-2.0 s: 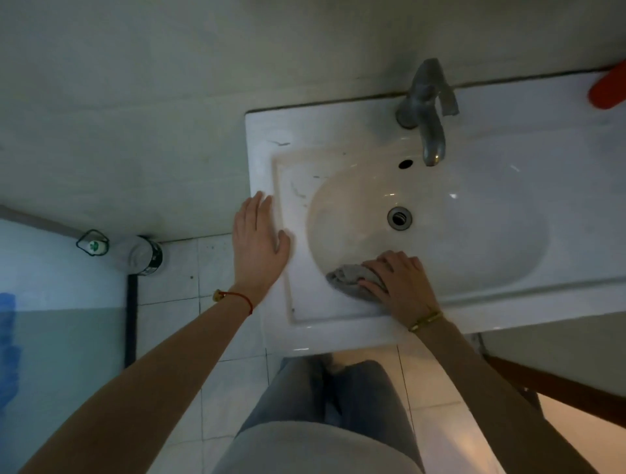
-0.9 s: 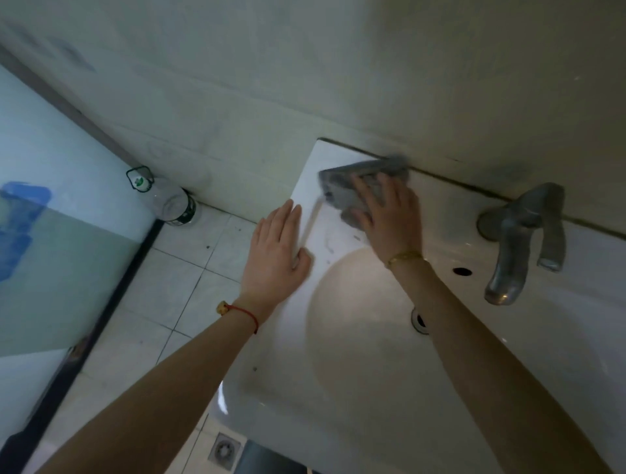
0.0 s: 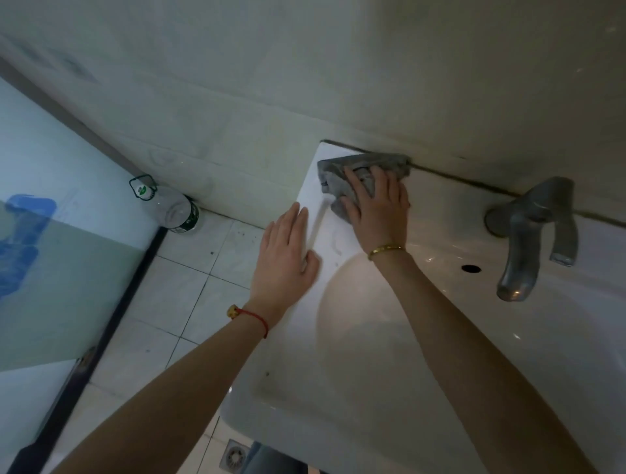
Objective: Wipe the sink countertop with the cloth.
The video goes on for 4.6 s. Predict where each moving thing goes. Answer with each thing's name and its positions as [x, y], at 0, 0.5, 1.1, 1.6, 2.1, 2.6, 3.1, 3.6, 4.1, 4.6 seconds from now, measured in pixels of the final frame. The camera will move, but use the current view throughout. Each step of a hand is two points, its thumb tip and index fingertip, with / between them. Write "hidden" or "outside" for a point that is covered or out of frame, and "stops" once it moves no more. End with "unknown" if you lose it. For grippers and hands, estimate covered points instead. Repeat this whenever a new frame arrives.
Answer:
gray cleaning cloth: [358, 178] [372, 180] [331, 255] [343, 229] [347, 228] [358, 188] [414, 190] [430, 196] [437, 197] [375, 256]
left hand: [310, 250]/[300, 211] [310, 251]/[301, 211] [297, 287]/[286, 246] [295, 287]/[286, 246] [294, 286]/[286, 246] [306, 261]/[297, 223] [306, 255]/[300, 215] stops
right hand: [346, 198]/[353, 173] [364, 201]/[369, 175] [324, 280]/[326, 256] [334, 249]/[340, 227] [339, 242]/[348, 221] [356, 202]/[367, 176] [397, 208]/[412, 186] [410, 217]/[427, 190] [415, 219]/[434, 194] [385, 283]/[387, 255]

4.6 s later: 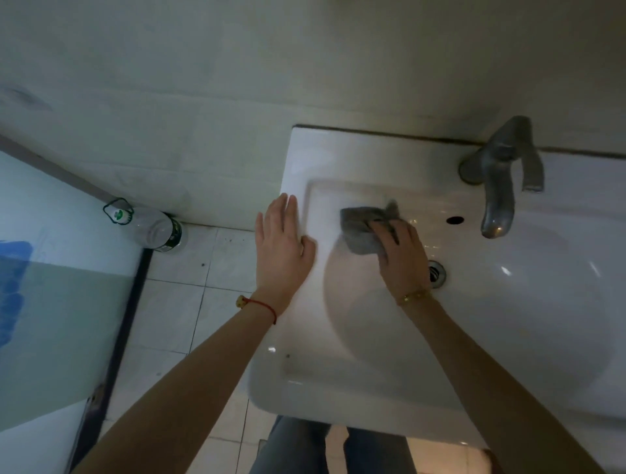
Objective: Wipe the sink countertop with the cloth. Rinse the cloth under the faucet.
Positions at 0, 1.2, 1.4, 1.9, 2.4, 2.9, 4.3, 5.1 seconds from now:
gray cleaning cloth: [367, 226] [476, 267] [474, 263] [459, 257] [465, 259] [456, 260] [472, 261] [459, 260]
metal faucet lever: [531, 164] [516, 158] stops
left hand: [303, 236]/[289, 200] [538, 170]/[524, 195] [535, 174]/[528, 191] [454, 233]/[452, 238] [464, 243]/[454, 231] [443, 235]/[451, 247] [461, 235]/[471, 233] [452, 237]/[449, 242]
right hand: [381, 249]/[377, 222] [467, 263]/[479, 249] [464, 257]/[474, 242] [470, 247]/[463, 238] [484, 227]/[452, 252] [458, 235]/[463, 258] [473, 233]/[473, 239] [472, 235]/[468, 242]

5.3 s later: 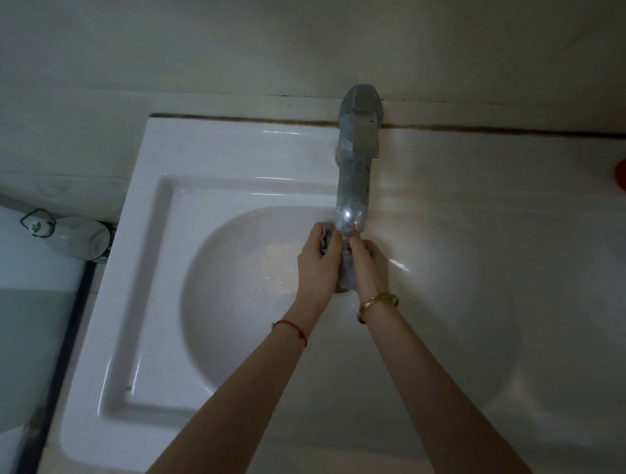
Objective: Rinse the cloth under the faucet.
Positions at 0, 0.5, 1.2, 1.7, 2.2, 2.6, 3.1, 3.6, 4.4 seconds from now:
left hand: [338, 231]/[342, 237] [331, 231]/[336, 254] [339, 230]/[339, 251] [339, 227]/[344, 230] [333, 221]/[334, 244] [331, 224]/[334, 239] [341, 226]/[337, 247] [335, 229]/[344, 243] [338, 230]/[343, 231]
right hand: [341, 228]/[341, 248] [353, 229]/[348, 260] [358, 227]/[352, 257] [354, 225]/[353, 240] [345, 227]/[339, 253] [340, 226]/[347, 240] [352, 228]/[354, 256] [345, 228]/[343, 247] [349, 227]/[354, 242]

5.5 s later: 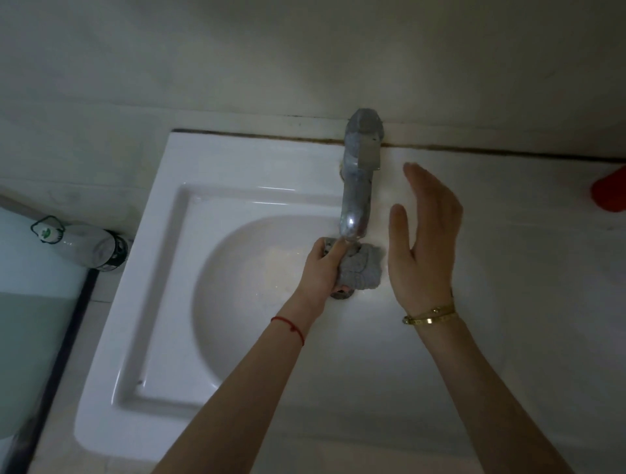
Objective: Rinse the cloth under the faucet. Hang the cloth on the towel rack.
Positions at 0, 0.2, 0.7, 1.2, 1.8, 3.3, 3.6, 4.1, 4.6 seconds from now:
gray cleaning cloth: [356, 265] [353, 271] [350, 287] [350, 285] [343, 293] [352, 319] [278, 338] outside outside
left hand: [346, 241]/[345, 250] [345, 241]/[344, 255] [343, 254]/[344, 268] [348, 252]/[343, 276] [339, 271]/[341, 288] [349, 332]/[330, 307] [260, 359]/[236, 331] outside outside
right hand: [403, 205]/[411, 171] [382, 192]/[379, 155] [401, 253]/[401, 247] [358, 245]/[346, 284] [360, 263]/[355, 295] [362, 328]/[369, 311] [294, 355]/[314, 338] outside outside

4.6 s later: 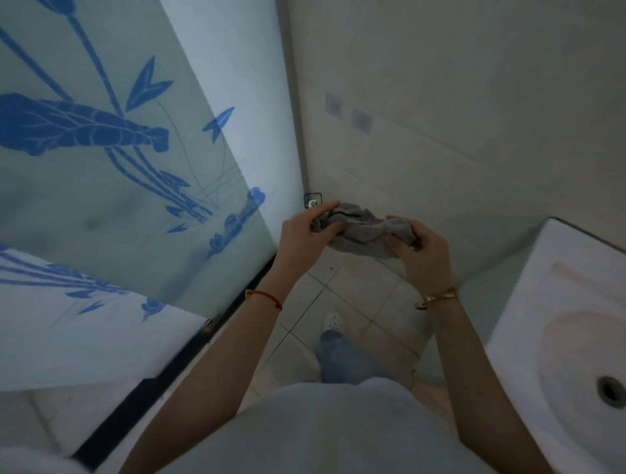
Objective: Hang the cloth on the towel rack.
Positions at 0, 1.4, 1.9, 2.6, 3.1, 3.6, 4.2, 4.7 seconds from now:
gray cleaning cloth: [365, 232] [320, 99] [365, 54] outside outside hidden hidden hidden
left hand: [341, 222]/[338, 202] [360, 33]/[361, 49] [337, 41]/[343, 27] outside unknown
right hand: [388, 235]/[389, 220] [360, 83]/[364, 83] [416, 16]/[417, 13] outside unknown

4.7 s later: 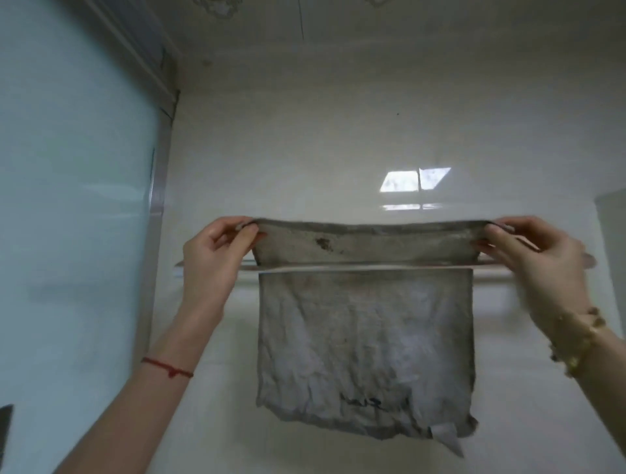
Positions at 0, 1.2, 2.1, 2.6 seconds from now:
left hand: [254, 230]/[255, 223] [263, 362]/[263, 353] [266, 360]/[264, 363] [260, 378]/[260, 368]
right hand: [485, 228]/[492, 227] [490, 361]/[492, 360] [490, 373]/[486, 365] [491, 374]/[485, 364]

